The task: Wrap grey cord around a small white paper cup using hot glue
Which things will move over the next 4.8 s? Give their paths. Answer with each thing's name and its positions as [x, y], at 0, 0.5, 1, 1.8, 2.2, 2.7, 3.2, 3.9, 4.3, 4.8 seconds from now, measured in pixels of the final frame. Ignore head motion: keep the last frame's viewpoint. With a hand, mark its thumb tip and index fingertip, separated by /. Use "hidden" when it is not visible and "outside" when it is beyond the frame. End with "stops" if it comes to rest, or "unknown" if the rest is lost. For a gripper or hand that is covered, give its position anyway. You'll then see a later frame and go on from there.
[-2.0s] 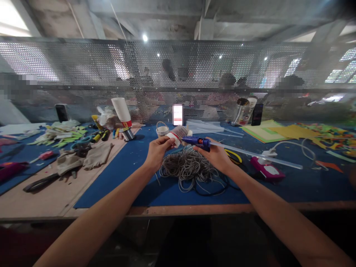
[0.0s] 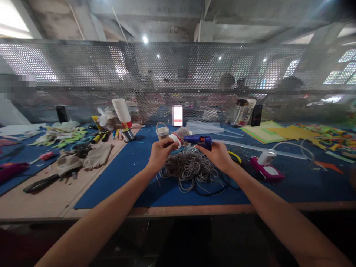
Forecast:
blue hot glue gun: [200, 140] [200, 140] [201, 140] [201, 140] [200, 140] [203, 137] [212, 129] [210, 142] stops
right hand: [197, 147]/[200, 141] [197, 147]/[200, 141] [197, 147]/[200, 142] [198, 147]/[200, 142] [198, 146]/[200, 142] [198, 144]/[201, 146] [210, 135]/[211, 141] [212, 142]/[217, 146] [205, 139]/[205, 141] [188, 152]/[192, 148]

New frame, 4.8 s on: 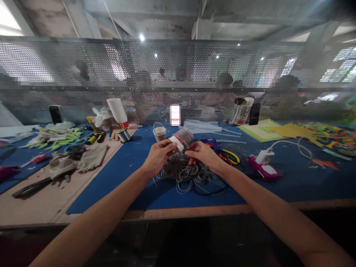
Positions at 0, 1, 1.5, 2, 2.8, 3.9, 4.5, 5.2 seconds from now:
white paper cup partly wrapped in grey cord: [181, 139] [184, 145] [187, 148] [187, 149] [187, 150] [189, 153] [190, 155] [191, 156]
left hand: [177, 144]/[178, 145] [180, 147]/[182, 145] [184, 151]/[186, 150] [184, 152]/[186, 152] [184, 152]/[186, 152] [185, 154]/[187, 157] stops
right hand: [185, 153]/[190, 148] [195, 142]/[196, 143] [196, 142]/[196, 143] [196, 141]/[197, 143] [197, 141]/[197, 142] [196, 142]/[196, 143] [196, 143]/[195, 144] [193, 145]/[193, 146]

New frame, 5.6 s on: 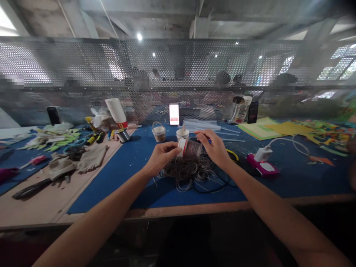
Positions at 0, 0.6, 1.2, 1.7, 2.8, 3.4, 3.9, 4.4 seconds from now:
white paper cup partly wrapped in grey cord: [189, 150] [186, 143] stops
left hand: [183, 149]/[184, 150] [177, 144]/[179, 144] [179, 149]/[178, 147] [178, 149]/[178, 147] [177, 147]/[178, 147] [177, 146]/[177, 148] [173, 142]/[176, 144] [174, 142]/[178, 144]
right hand: [200, 136]/[195, 134] [190, 146]/[192, 135] [189, 149]/[192, 136] [188, 152]/[190, 137] [187, 151]/[191, 138] [187, 152]/[190, 139] [188, 149]/[191, 137] [191, 144]/[193, 138]

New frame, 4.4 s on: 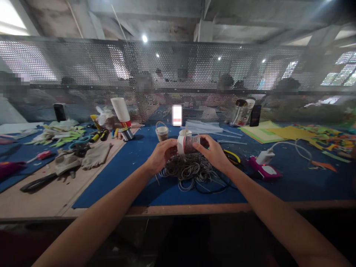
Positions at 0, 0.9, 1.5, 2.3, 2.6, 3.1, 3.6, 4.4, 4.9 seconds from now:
white paper cup partly wrapped in grey cord: [189, 145] [181, 138] [187, 138] [181, 137] [182, 137] [181, 137] [180, 137] stops
blue hot glue gun: hidden [206, 144] [206, 144] [206, 144] [211, 142] [210, 126] [211, 125] [198, 140] [197, 141]
left hand: [178, 142]/[181, 144] [176, 140]/[177, 140] [181, 144]/[181, 142] [176, 140]/[175, 141] [177, 141]/[176, 141] [176, 140]/[176, 140] [177, 141]/[176, 141] [174, 138]/[172, 139] [174, 138]/[173, 139]
right hand: [194, 144]/[196, 138] [196, 144]/[194, 145] [198, 141]/[198, 132] [212, 142]/[217, 143] [212, 144]/[217, 149] [214, 131]/[216, 129] [210, 134]/[210, 130] [194, 146]/[195, 146] [193, 147]/[196, 144]

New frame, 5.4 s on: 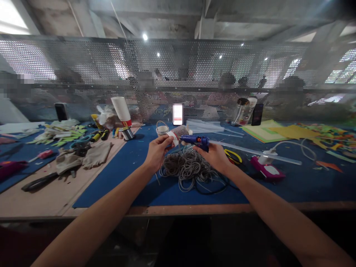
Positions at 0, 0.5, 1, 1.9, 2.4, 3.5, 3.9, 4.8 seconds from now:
blue hot glue gun: [197, 141] [197, 141] [197, 141] [197, 141] [197, 141] [197, 141] [197, 141] [203, 135]
right hand: [195, 148]/[197, 143] [195, 148]/[197, 143] [195, 148]/[197, 143] [195, 148]/[197, 144] [195, 148]/[197, 143] [196, 147]/[197, 144] [196, 147]/[197, 144] [199, 142]/[202, 144]

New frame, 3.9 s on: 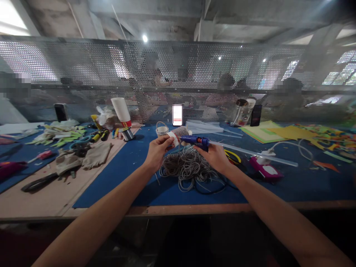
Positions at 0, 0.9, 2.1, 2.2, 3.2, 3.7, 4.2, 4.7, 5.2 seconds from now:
white paper cup partly wrapped in grey cord: [177, 136] [178, 137] [181, 138] [181, 138] [184, 139] [188, 147] [189, 149] stops
blue hot glue gun: [197, 142] [202, 135] [210, 144] [206, 144] stops
left hand: [175, 138]/[175, 139] [174, 138]/[173, 139] [176, 139]/[174, 140] [177, 140]/[175, 141] [182, 143]/[182, 141] [184, 145]/[184, 147] [186, 146]/[187, 147] [188, 149]/[189, 148] [189, 151]/[187, 151]
right hand: [195, 147]/[197, 144] [198, 142]/[202, 144] [210, 141]/[214, 144] [208, 139]/[209, 140] [193, 147]/[192, 148] [195, 147]/[194, 146] [196, 143]/[194, 142] stops

